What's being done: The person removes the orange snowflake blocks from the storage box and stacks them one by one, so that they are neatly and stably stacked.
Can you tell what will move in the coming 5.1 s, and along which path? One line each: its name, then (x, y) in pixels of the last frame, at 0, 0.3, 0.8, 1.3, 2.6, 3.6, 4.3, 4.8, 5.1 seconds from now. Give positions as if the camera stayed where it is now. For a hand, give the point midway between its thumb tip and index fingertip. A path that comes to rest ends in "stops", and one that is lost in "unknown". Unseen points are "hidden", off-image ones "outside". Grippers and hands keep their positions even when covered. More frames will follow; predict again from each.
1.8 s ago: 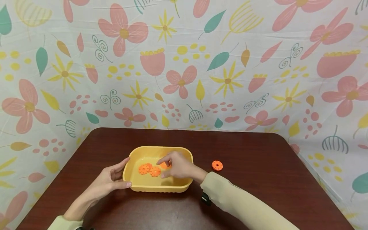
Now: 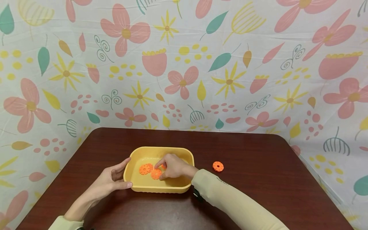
orange snowflake block: (156, 174) (157, 175) (156, 174) (157, 174) (163, 170) (175, 165) (187, 162) (195, 162) (203, 162)
right hand: (163, 175) (163, 175) (163, 175) (163, 175) (169, 170) (179, 166) (192, 163) (202, 163) (211, 163)

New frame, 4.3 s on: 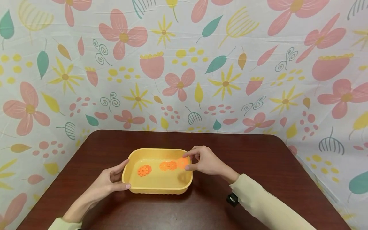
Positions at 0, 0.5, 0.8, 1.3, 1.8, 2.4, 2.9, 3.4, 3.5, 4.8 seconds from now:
orange snowflake block: (184, 163) (192, 162) (201, 162) (213, 164) (217, 166) (216, 166) (216, 167) (216, 167) (216, 167) hidden
right hand: (189, 164) (199, 164) (208, 163) (220, 165) (225, 166) (224, 167) (223, 167) (224, 167) (223, 167) (195, 166)

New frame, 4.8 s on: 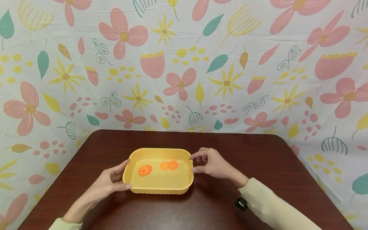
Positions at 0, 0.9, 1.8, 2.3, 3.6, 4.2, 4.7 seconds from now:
right hand: (196, 166) (165, 173) (153, 175) (157, 171) (150, 169) (149, 173) (148, 172)

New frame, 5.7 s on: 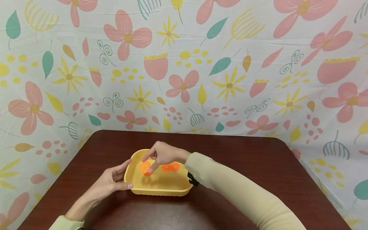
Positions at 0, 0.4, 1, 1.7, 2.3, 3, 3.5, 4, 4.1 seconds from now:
orange snowflake block: (145, 167) (153, 166) (167, 165) (188, 165) (209, 164) (219, 168) stops
right hand: (151, 168) (160, 166) (173, 166) (194, 166) (216, 166) (226, 168) stops

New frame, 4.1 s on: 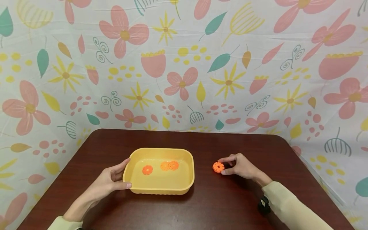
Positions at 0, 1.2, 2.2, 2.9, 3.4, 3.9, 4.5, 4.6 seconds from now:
right hand: (226, 167) (220, 165) (188, 167) (171, 169) (169, 170) stops

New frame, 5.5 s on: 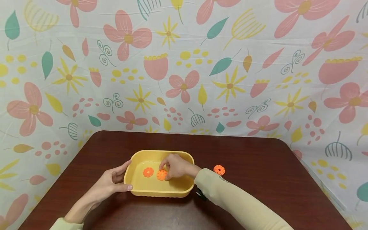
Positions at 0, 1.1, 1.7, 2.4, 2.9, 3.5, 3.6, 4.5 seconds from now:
orange snowflake block: (162, 175) (161, 177) (163, 183) (163, 179) (162, 178) (165, 173) (167, 173) (185, 168)
right hand: (168, 175) (169, 178) (170, 183) (170, 180) (169, 179) (172, 174) (173, 173) (191, 169)

